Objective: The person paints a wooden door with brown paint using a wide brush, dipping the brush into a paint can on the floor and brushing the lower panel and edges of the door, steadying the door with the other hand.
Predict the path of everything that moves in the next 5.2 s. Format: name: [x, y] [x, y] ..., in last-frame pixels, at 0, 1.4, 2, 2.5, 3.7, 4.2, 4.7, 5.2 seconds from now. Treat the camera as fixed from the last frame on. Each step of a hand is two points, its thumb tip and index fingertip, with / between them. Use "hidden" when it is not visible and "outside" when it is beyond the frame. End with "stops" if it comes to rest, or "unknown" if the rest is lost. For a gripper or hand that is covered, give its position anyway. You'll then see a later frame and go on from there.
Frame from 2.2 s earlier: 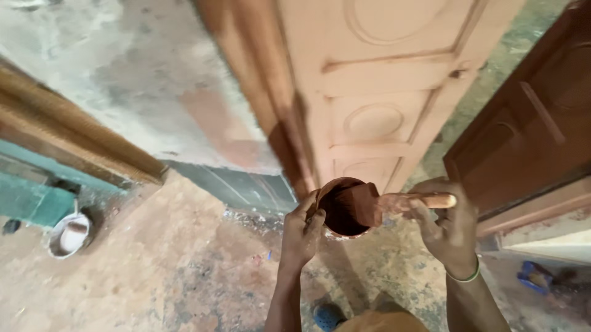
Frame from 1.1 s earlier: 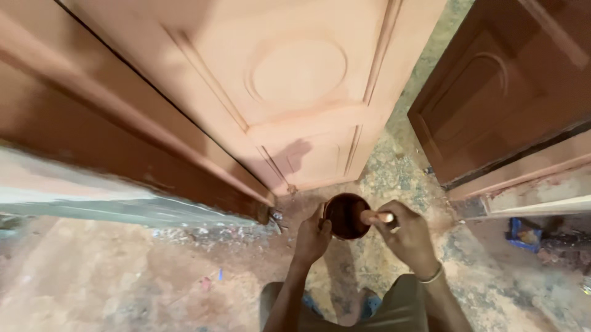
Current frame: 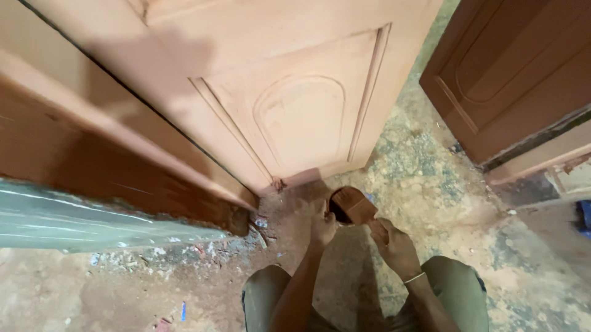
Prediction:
small can of brown paint: [344, 210] [347, 231] stops
wide paintbrush: [363, 213] [309, 166] [346, 157] [331, 166] [315, 175] [318, 177] [322, 177] [322, 129]
left hand: [335, 209]/[328, 193] [276, 175]/[254, 154] [271, 170]/[251, 152] [263, 169]/[247, 151] [263, 169]/[249, 153] [261, 174]/[240, 157] [247, 148]/[224, 129] [256, 155]/[241, 131]
right hand: [374, 235]/[379, 220] [327, 186]/[320, 172] [350, 185]/[353, 168] [334, 191]/[337, 174] [321, 201]/[324, 182] [328, 209]/[328, 191] [338, 207]/[336, 192] [320, 179]/[335, 153]

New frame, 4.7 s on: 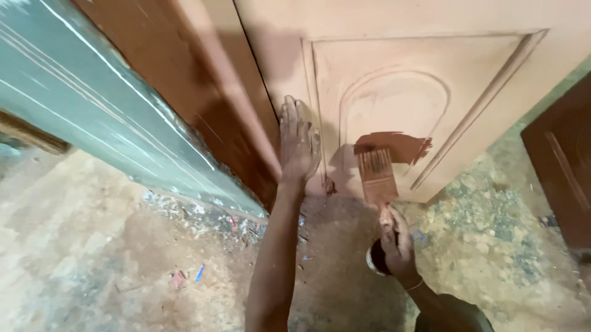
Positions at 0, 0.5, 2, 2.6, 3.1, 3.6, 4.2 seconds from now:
wide paintbrush: [380, 189] [414, 115] [320, 149] [324, 167] [323, 191] [308, 148] [317, 169]
left hand: [313, 128]/[297, 102] [320, 137]/[313, 108] [291, 144]/[277, 116] [290, 151]/[279, 117] [295, 147]/[285, 118] [286, 148]/[279, 120] [286, 147]/[278, 121]
right hand: [386, 228]/[389, 211] [390, 173]/[420, 148] [320, 186]/[330, 165] [330, 193]/[326, 176] [322, 211]/[326, 196] [323, 194]/[321, 174] [334, 202]/[323, 172]

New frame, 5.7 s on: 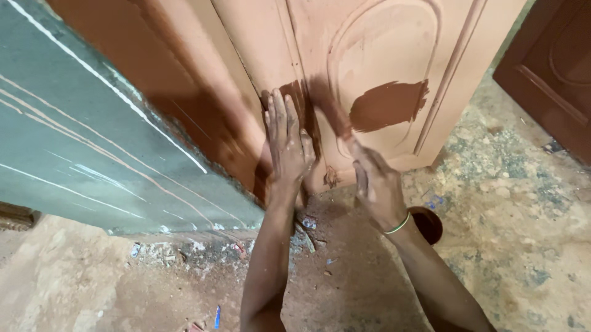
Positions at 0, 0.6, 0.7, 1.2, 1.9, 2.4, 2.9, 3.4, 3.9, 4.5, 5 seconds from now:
wide paintbrush: [339, 123] [341, 138] [346, 117] [341, 157] [344, 159] [340, 161] [352, 121] [351, 181] [375, 123] [374, 120] [351, 181]
left hand: [300, 134]/[285, 95] [300, 131]/[285, 94] [302, 137]/[287, 99] [304, 133]/[286, 96] [304, 133]/[286, 94] [304, 136]/[287, 95] [304, 134]/[288, 94] [317, 134]/[306, 91] [342, 133]/[333, 98] [339, 123]/[328, 96] [332, 113]/[323, 89]
right hand: [362, 169]/[354, 140] [365, 175]/[352, 149] [365, 165]/[358, 142] [364, 188]/[350, 167] [363, 190]/[351, 164] [344, 189]/[343, 171] [357, 179]/[355, 146] [361, 211]/[356, 189] [381, 173]/[384, 145] [385, 172]/[386, 144] [357, 201]/[353, 186]

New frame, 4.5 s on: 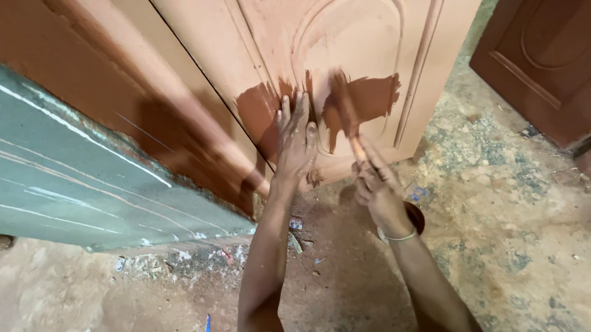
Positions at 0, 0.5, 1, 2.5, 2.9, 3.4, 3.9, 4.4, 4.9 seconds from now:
wide paintbrush: [348, 117] [333, 178] [329, 129] [321, 156] [315, 179] [313, 180] [309, 122] [310, 187] [307, 128]
left hand: [313, 122]/[301, 94] [306, 112]/[296, 88] [289, 132]/[269, 102] [292, 144]/[271, 115] [291, 135]/[271, 106] [281, 140]/[260, 111] [281, 140]/[259, 110] [271, 133]/[252, 103] [263, 136]/[248, 107]
right hand: [363, 169]/[362, 141] [340, 199]/[336, 184] [346, 171]/[343, 145] [324, 190]/[326, 163] [313, 202]/[318, 169] [311, 218]/[316, 183] [331, 177]/[329, 143] [317, 203]/[311, 186] [321, 179]/[323, 147]

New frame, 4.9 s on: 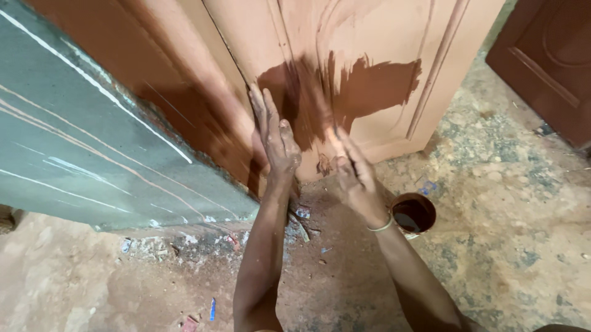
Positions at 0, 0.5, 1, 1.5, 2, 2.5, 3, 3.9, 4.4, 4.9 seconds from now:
wide paintbrush: [323, 113] [347, 132] [367, 34] [360, 146] [390, 87] [365, 80] [371, 162] [362, 81] [354, 146] [360, 121]
left hand: [280, 118]/[265, 88] [289, 113]/[269, 82] [320, 105]/[300, 76] [327, 105]/[308, 70] [332, 108]/[313, 70] [326, 104]/[306, 68] [324, 105]/[305, 68] [315, 108]/[294, 71] [316, 106]/[296, 72] [311, 108]/[291, 69]
right hand: [336, 165]/[339, 133] [355, 166]/[354, 157] [393, 95]/[392, 59] [379, 172]/[376, 162] [406, 127]/[404, 110] [397, 129]/[387, 99] [381, 172]/[376, 166] [393, 126]/[384, 97] [369, 165]/[362, 146] [372, 172]/[361, 140]

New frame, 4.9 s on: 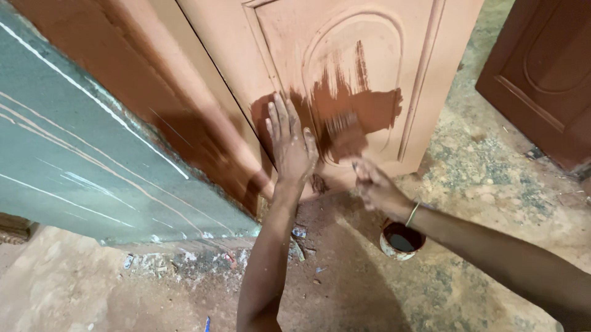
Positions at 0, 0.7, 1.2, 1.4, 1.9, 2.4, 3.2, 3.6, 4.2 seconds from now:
wide paintbrush: [349, 143] [375, 131] [392, 102] [396, 116] [401, 124] [405, 148] [404, 143] [398, 66] [372, 140]
left hand: [303, 131]/[284, 97] [329, 134]/[314, 102] [348, 136]/[333, 103] [355, 133]/[339, 100] [359, 135]/[343, 102] [359, 137]/[344, 103] [358, 135]/[343, 101] [351, 134]/[337, 101] [345, 129]/[328, 97]
right hand: [362, 191]/[351, 161] [380, 172]/[376, 150] [398, 154]/[396, 135] [398, 161]/[395, 142] [407, 162]/[403, 140] [407, 178]/[405, 163] [405, 172]/[403, 161] [404, 138]/[404, 110] [373, 161]/[366, 148]

